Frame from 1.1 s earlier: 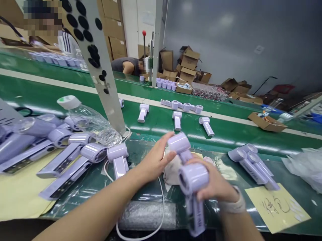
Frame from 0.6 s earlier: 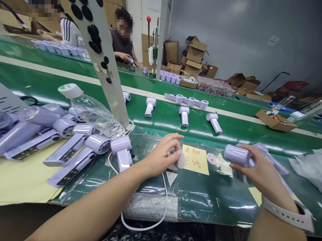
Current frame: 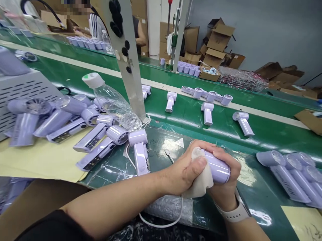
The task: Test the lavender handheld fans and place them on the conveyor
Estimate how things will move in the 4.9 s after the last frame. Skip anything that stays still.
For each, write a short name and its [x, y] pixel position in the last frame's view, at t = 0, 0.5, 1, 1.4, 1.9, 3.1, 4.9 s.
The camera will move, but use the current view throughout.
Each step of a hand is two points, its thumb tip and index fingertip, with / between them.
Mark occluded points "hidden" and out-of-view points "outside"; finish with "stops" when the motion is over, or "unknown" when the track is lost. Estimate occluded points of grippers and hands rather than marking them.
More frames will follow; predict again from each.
lavender handheld fan: hidden hidden hidden [236, 154] [262, 159] stops
white wiping cloth: [199, 178] [196, 176] [178, 146] hidden hidden hidden hidden
white charging cable: [164, 226] [164, 226] [164, 226] [164, 226] [164, 226] [160, 232] [165, 228]
lavender handheld fan: [243, 123] [243, 123] [243, 123] [243, 123] hidden [168, 117] [223, 125]
lavender handheld fan: [207, 112] [207, 112] [207, 112] [207, 112] [207, 112] [158, 116] [188, 126]
lavender handheld fan: [146, 92] [146, 92] [146, 92] [146, 92] [146, 92] [152, 112] [180, 121]
left hand: [207, 159]/[214, 151] [210, 163]/[217, 153] [188, 124]/[186, 135] [174, 129]/[169, 127] [173, 143]/[173, 135] [141, 103]/[166, 110] [182, 132]/[184, 128]
right hand: [196, 164]/[215, 153] [196, 165]/[214, 156] [197, 174]/[209, 163] [233, 162]/[228, 142] unknown

